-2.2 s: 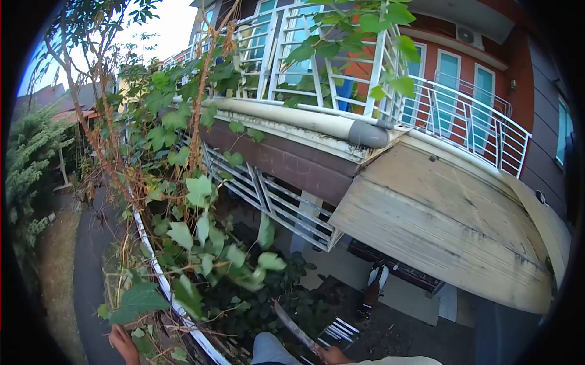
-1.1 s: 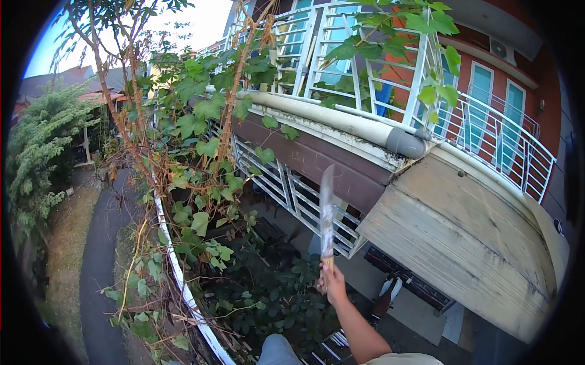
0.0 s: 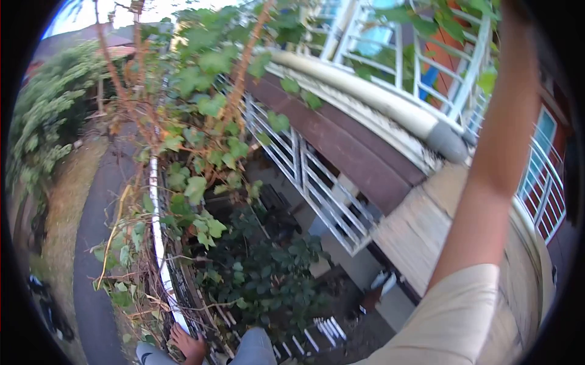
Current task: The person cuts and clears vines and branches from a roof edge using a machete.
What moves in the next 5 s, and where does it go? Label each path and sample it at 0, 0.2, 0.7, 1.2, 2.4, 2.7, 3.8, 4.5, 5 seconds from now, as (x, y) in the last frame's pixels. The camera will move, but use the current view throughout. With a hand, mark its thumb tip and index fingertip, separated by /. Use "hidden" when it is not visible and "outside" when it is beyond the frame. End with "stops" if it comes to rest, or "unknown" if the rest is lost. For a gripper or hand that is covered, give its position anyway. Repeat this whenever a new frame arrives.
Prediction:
machete with wooden handle: (409, 34) (406, 34) (364, 97) hidden (409, 23) (347, 72) (223, 289) (256, 312) (273, 337)

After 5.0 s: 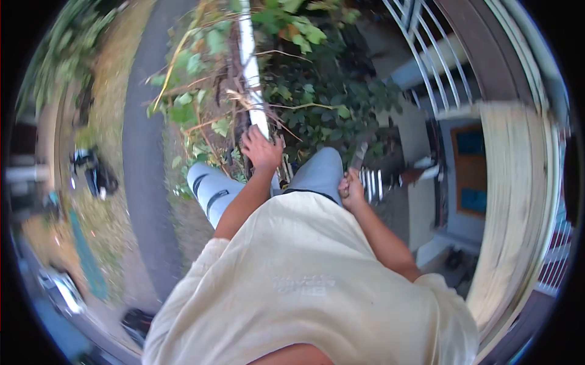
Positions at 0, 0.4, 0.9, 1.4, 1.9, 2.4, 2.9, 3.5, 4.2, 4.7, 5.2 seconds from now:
machete with wooden handle: (356, 161) (363, 147) (374, 109) (382, 26) (319, 69) (338, 69) outside outside outside (324, 50) outside
left hand: (277, 140)/(254, 126) (276, 139)/(254, 126) (272, 139)/(250, 122) (275, 128)/(248, 115) (275, 129)/(250, 114) (275, 127)/(249, 112) (276, 125)/(248, 112) (273, 124)/(248, 112) (269, 128)/(247, 113) (273, 127)/(249, 111) (275, 127)/(249, 112)
right hand: (349, 167)/(345, 174) (352, 167)/(344, 173) (363, 141)/(353, 146) (333, 62)/(331, 71) (309, 134)/(309, 148) (313, 113)/(312, 130) outside outside (283, 1)/(271, 20) (334, 58)/(320, 69) outside

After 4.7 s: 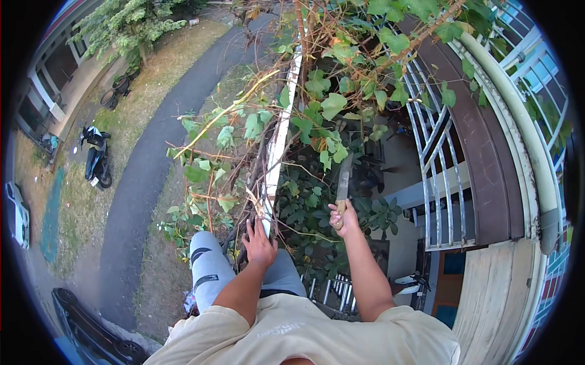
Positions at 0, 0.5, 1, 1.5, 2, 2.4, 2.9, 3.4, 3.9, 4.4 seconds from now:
machete with wooden handle: (344, 182) (341, 32) (286, 80) (343, 138) (345, 37) (352, 57) (367, 74) (358, 78) (357, 164) (369, 169)
thin vine stem with yellow-green leaves: hidden hidden hidden hidden hidden (372, 27) (372, 27) (351, 36) (314, 52) (317, 58)
left hand: (274, 241)/(258, 219) (276, 242)/(258, 220) (277, 243)/(258, 220) (279, 243)/(258, 222) (279, 241)/(258, 220) (278, 242)/(258, 220) (328, 86)/(316, 60) (335, 44)/(320, 45) (297, 68)/(291, 81) (302, 74)/(298, 83)
right hand: (350, 193)/(334, 200) (341, 44)/(337, 56) (298, 113)/(299, 119) (340, 174)/(337, 180) (337, 57)/(342, 64) (353, 76)/(357, 77) (374, 87)/(379, 89) (361, 103)/(364, 107) (347, 197)/(346, 201) (358, 207)/(357, 212)

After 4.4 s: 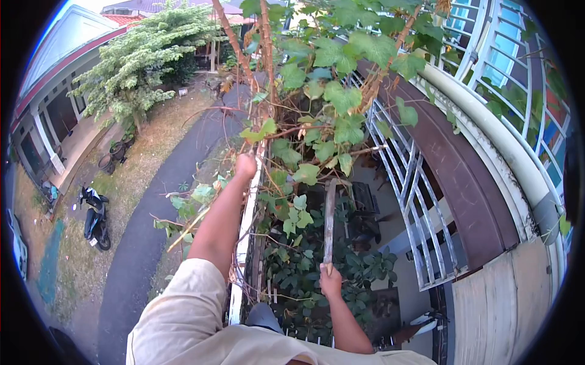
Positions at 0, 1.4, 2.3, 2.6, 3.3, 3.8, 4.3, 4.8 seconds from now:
machete with wooden handle: (329, 228) (366, 77) (315, 89) (305, 86) (285, 82) (306, 127) (319, 159) (329, 182)
thin vine stem with yellow-green leaves: (258, 137) (256, 146) (256, 147) (250, 147) (258, 169) (254, 160) (252, 173) (250, 176)
left hand: (253, 152)/(252, 160) (246, 160)/(244, 165) (254, 160)/(251, 169) (246, 161)/(243, 167) (252, 185)/(251, 186) (251, 179)/(250, 180) (248, 187)/(247, 188) (251, 191)/(249, 192)
right hand: (323, 265)/(323, 271) (359, 127)/(354, 135) (317, 140)/(316, 140) (289, 9)/(290, 11) (294, 111)/(296, 110) (301, 127)/(302, 124) (250, 73)/(256, 66) (338, 181)/(342, 192)

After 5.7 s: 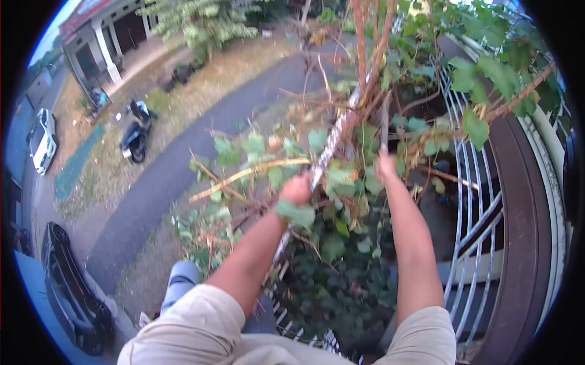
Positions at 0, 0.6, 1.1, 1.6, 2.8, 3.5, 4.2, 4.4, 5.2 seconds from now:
machete with wooden handle: (385, 126) (466, 78) (439, 77) (384, 132) (366, 235) (346, 287) hidden hidden (196, 228)
left hand: (310, 178)/(306, 179) (308, 179)/(303, 179) (310, 180)/(304, 183) (310, 180)/(305, 180) (311, 180)/(305, 182) (308, 189)/(302, 162) (253, 319)/(234, 288) (254, 320)/(238, 288) (247, 320)/(233, 290)
right hand: (385, 144)/(381, 159) (430, 107)/(437, 108) (428, 98)/(421, 109) (383, 149)/(376, 163) (371, 244)/(375, 253) (325, 335)/(312, 340) (230, 261)/(240, 255) (233, 263)/(237, 259) (226, 262)/(235, 258)

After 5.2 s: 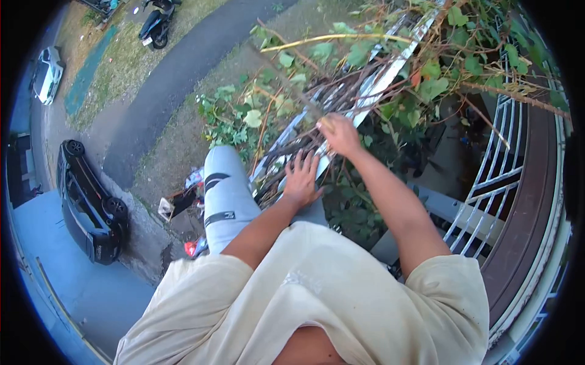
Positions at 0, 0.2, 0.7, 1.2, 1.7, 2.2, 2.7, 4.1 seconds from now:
machete with wooden handle: (288, 87) (300, 74) (304, 74) (306, 73) (305, 67) (304, 68) (309, 68) hidden

